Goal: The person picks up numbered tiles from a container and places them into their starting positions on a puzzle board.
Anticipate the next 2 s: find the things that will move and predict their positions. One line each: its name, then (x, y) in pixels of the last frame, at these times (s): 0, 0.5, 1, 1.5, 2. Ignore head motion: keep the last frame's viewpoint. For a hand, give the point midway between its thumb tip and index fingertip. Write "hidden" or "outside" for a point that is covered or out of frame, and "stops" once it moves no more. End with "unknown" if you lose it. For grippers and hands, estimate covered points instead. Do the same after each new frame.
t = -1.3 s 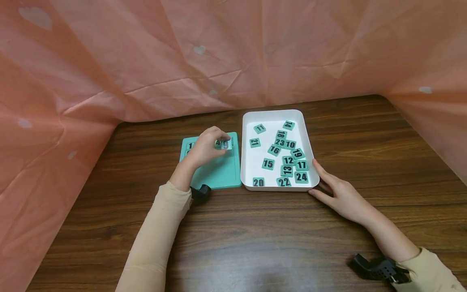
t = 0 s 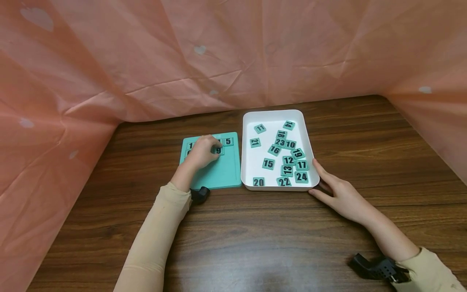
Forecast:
left hand: (225, 151) (225, 151) (224, 147) (231, 130) (264, 142)

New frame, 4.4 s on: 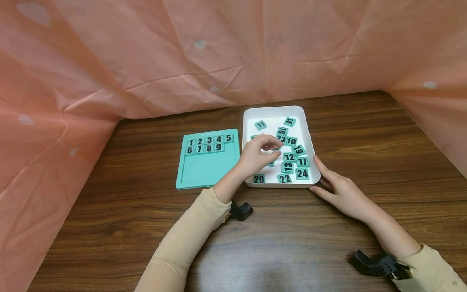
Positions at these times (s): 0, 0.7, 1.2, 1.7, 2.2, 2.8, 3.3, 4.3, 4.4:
left hand: (285, 149) (293, 148) (301, 143) (304, 131) (297, 135) (298, 142) (300, 144) (288, 137) unknown

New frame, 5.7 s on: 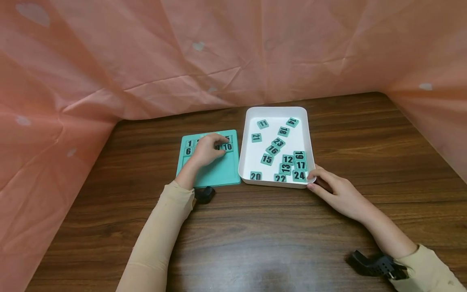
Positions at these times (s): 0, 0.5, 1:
left hand: (231, 146) (233, 143) (238, 136)

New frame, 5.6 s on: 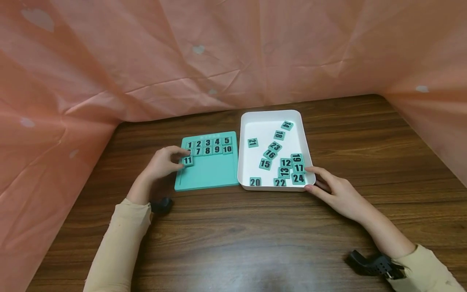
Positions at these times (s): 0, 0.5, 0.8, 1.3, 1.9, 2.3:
left hand: (191, 160) (192, 160) (192, 161) (191, 160) (205, 150) (232, 145)

